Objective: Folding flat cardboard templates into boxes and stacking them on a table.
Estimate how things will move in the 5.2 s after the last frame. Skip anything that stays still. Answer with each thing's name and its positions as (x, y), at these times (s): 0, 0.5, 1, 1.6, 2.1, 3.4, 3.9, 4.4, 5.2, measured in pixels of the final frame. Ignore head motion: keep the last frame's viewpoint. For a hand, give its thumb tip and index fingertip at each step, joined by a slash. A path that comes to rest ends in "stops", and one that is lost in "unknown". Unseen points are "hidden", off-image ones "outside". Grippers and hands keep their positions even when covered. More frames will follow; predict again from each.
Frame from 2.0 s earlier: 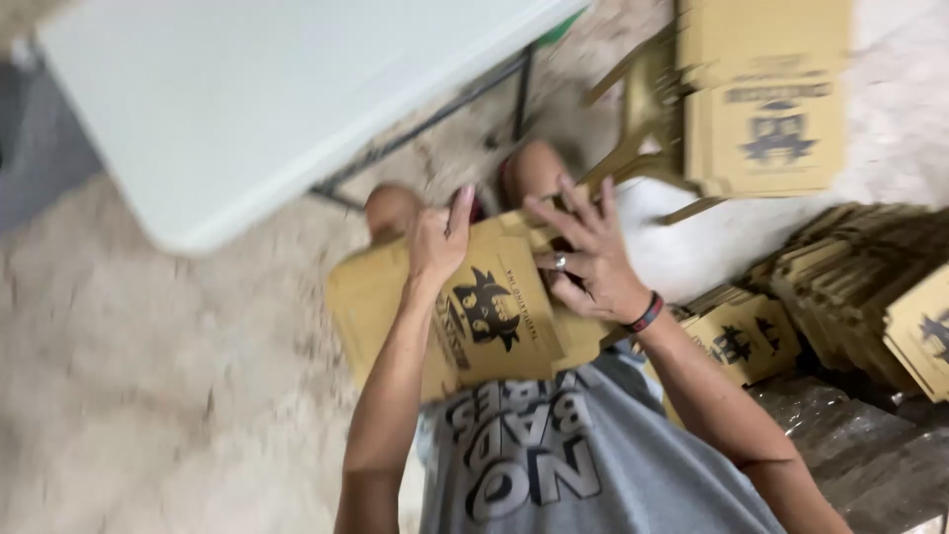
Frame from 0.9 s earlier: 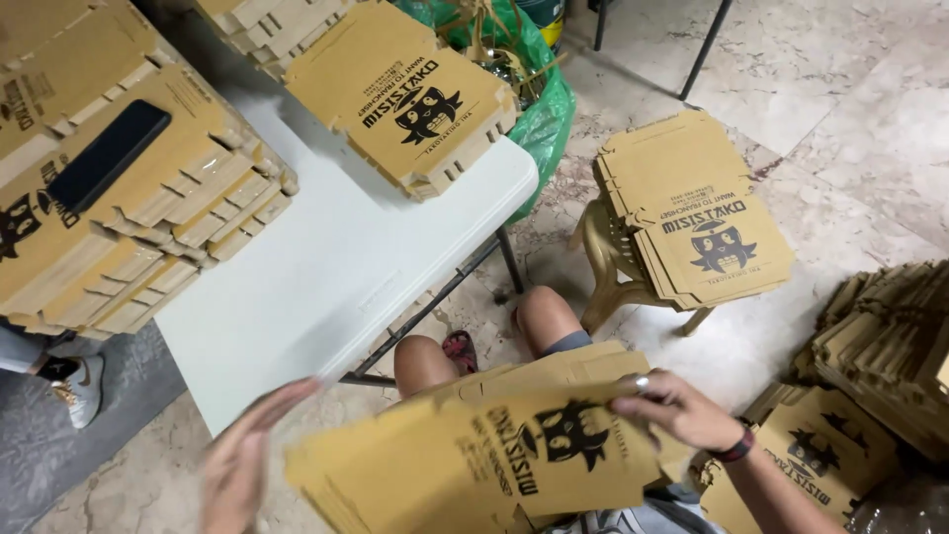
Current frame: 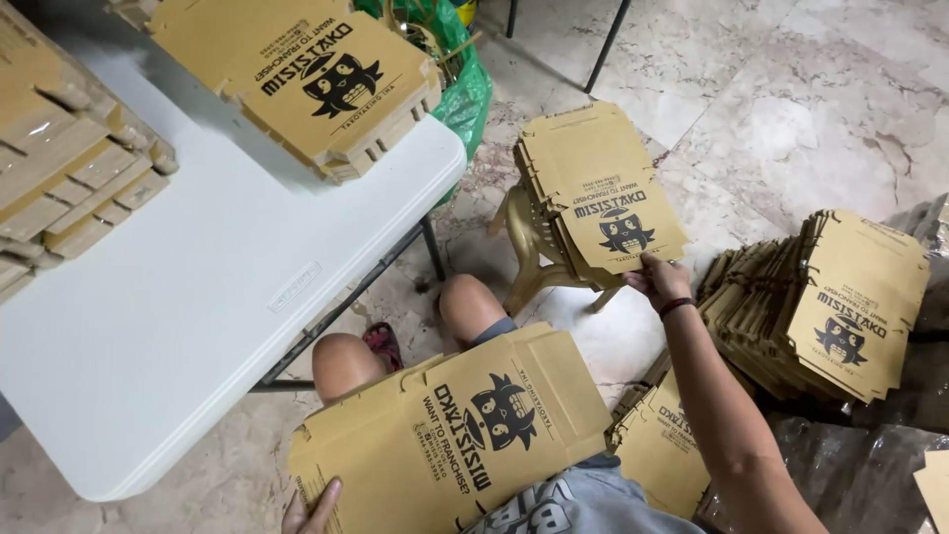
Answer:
bundle of printed cardboard templates: (445, 438) (453, 448) (453, 390) (457, 347) outside (298, 59) (294, 58) (288, 53) (283, 49)
left hand: (337, 491)/(327, 472) (350, 475)/(348, 461) (344, 480)/(332, 454) (320, 436)/(307, 431) unknown
right hand: (641, 257)/(638, 260) (529, 384)/(531, 375) (553, 359)/(545, 336) (569, 318)/(562, 304) (402, 114)/(418, 126) (425, 58)/(409, 40) (436, 65)/(435, 74) (429, 89)/(430, 76) (425, 66)/(419, 44)

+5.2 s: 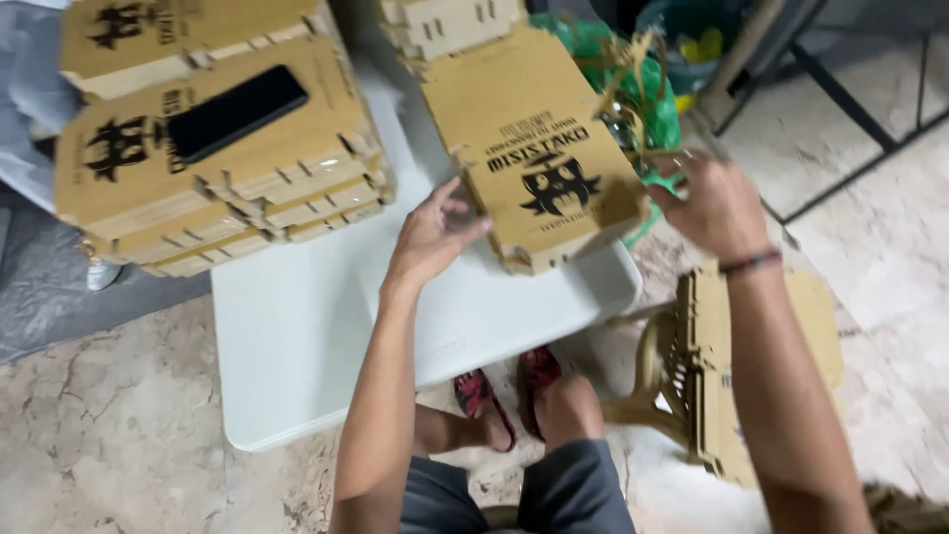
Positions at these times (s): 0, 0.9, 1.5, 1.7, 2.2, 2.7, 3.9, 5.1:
bundle of printed cardboard templates: (526, 141) (526, 143) (519, 141) (518, 139) (525, 141) (520, 140) (535, 164) (535, 164)
left hand: (485, 226)/(452, 181) (424, 88)/(419, 98) (409, 91)/(404, 85) (412, 89)/(404, 79) (441, 102)/(436, 114) (442, 128)/(442, 126) (522, 283)/(500, 273) (768, 447)/(704, 411)
right hand: (648, 199)/(651, 176) (609, 241)/(613, 194) (612, 235)/(617, 196) (614, 235)/(617, 194) (575, 57)/(589, 69) (557, 61)/(574, 76) (688, 223)/(692, 208) (798, 416)/(830, 434)

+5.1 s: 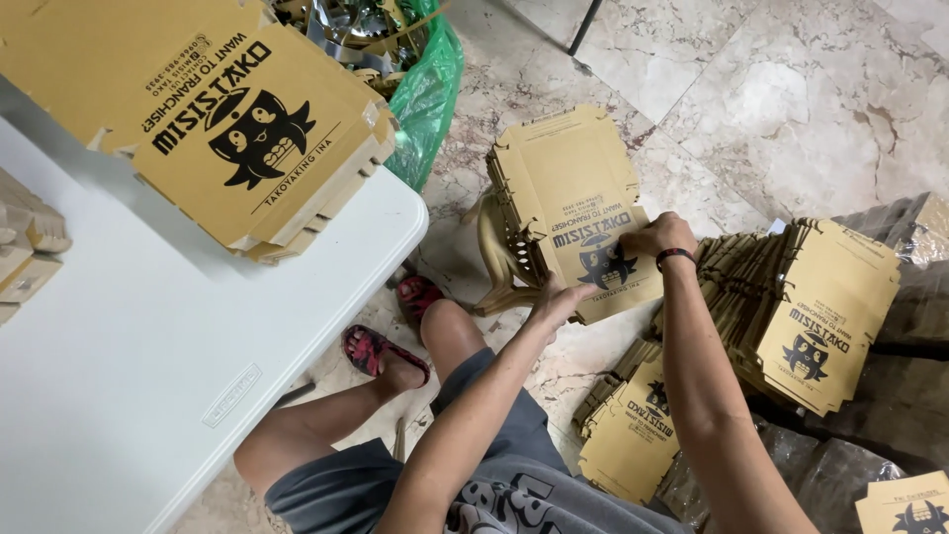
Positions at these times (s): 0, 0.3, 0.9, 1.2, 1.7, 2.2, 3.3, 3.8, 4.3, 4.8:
bundle of printed cardboard templates: (581, 211) (583, 206) (517, 378) (408, 451) (393, 473) (413, 515) outside outside (420, 489) outside
left hand: (598, 286)/(549, 275) (571, 285)/(543, 273) (425, 479)/(435, 426) (322, 516)/(336, 490) outside outside outside outside/(362, 490) (327, 530)/(332, 506) (337, 469)/(357, 435)
right hand: (617, 242)/(645, 242) (652, 212)/(625, 222) (523, 470)/(510, 432) outside (439, 374)/(445, 352) (510, 489)/(510, 438) (476, 423)/(470, 354) (382, 426)/(408, 449) (371, 457)/(418, 420) (363, 476)/(395, 438)

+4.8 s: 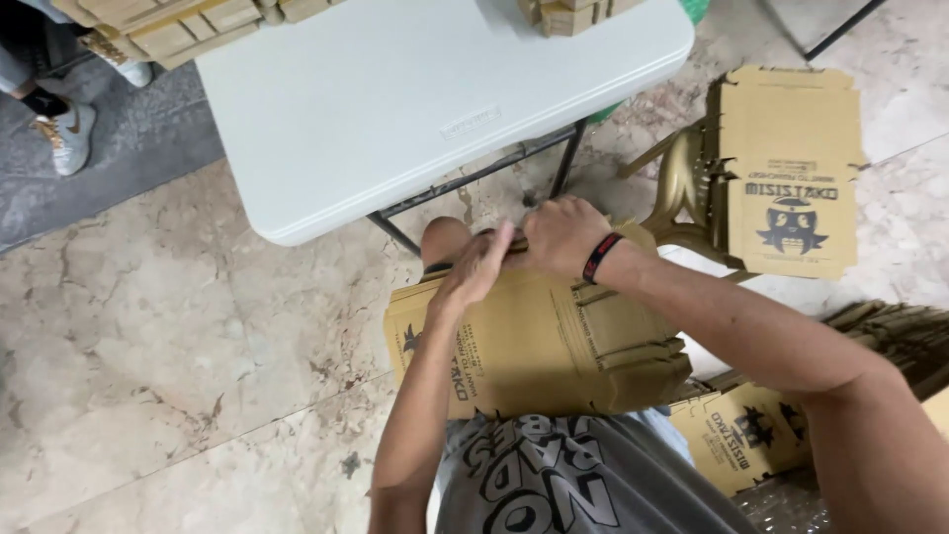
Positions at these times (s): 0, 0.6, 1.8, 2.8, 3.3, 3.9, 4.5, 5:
left hand: (512, 229)/(516, 236) (484, 221)/(493, 264) (422, 273)/(435, 319) (418, 282)/(433, 329) (418, 284)/(433, 327) stops
right hand: (513, 263)/(550, 249) (490, 280)/(531, 261) (591, 325)/(614, 329) (583, 307)/(573, 293) (583, 321)/(554, 283) (569, 315)/(540, 279) (575, 327)/(551, 290) (571, 309)/(542, 287)

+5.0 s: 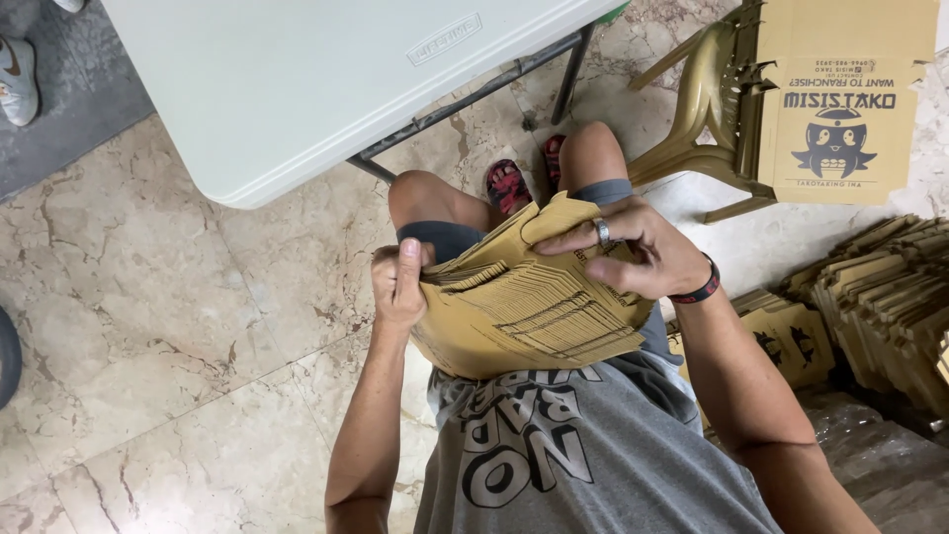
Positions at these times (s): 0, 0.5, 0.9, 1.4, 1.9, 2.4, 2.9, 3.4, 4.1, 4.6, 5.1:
bundle of printed cardboard templates: (528, 297) (528, 293) (520, 295) (519, 291) (512, 289) (508, 290) (505, 288) (503, 288) (506, 288) (495, 290) (493, 290)
left hand: (409, 245)/(428, 289) (409, 244)/(427, 287) (410, 241)/(426, 287) (410, 241)/(424, 286) (415, 242)/(410, 284) (416, 243)/(416, 285) (417, 240)/(410, 281) (418, 240)/(415, 282) stops
right hand: (577, 272)/(542, 247) (566, 282)/(542, 239) (563, 269)/(535, 243) (549, 262)/(533, 232) (542, 306)/(519, 239) (538, 258)/(509, 243) (530, 306)/(506, 245) (528, 267)/(492, 251) (520, 306)/(498, 253) (522, 285)/(488, 266) (510, 323)/(488, 270)

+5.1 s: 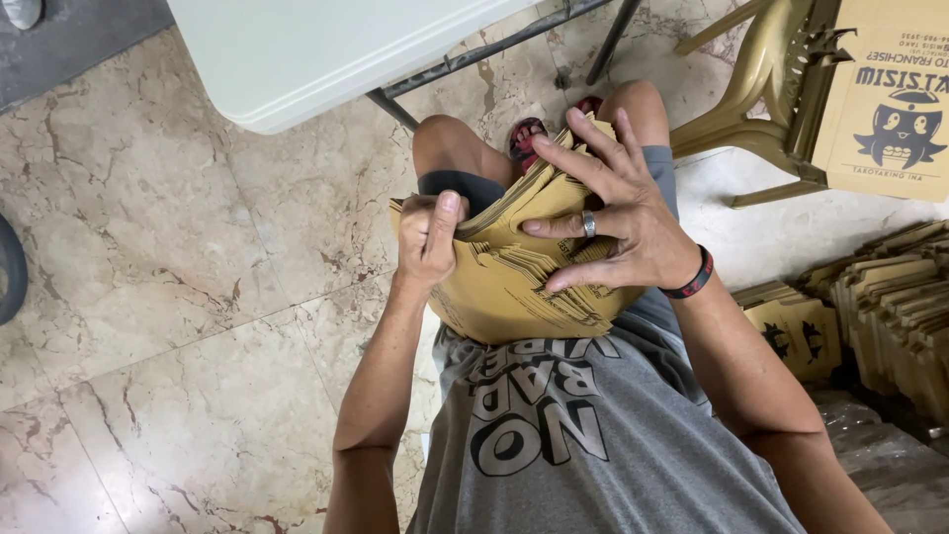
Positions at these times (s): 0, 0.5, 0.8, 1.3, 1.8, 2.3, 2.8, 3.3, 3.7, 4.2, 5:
bundle of printed cardboard templates: (525, 252) (526, 252) (525, 252) (527, 251) (553, 219) (573, 229) (563, 227) (568, 224) (584, 254) stops
printed cardboard template: (891, 74) (891, 74) (891, 74) (891, 74) (891, 74) (914, 51) (904, 56) outside (641, 135) (537, 138) (630, 117)
left hand: (453, 201)/(439, 243) (450, 200)/(435, 241) (453, 200)/(439, 241) (456, 196)/(439, 238) (635, 85)/(597, 129) (677, 94)/(625, 144) (633, 96)/(626, 119) (647, 107)/(640, 96) (544, 153)/(527, 135) (479, 156)/(426, 149) (485, 116)/(466, 135)
right hand: (541, 289)/(525, 230) (542, 279)/(524, 233) (538, 251)/(506, 227) (533, 278)/(514, 237) (795, 122)/(826, 103) (915, 142)/(947, 182) outside outside (606, 260)/(596, 268) (652, 156)/(695, 136) (758, 83)/(752, 104)

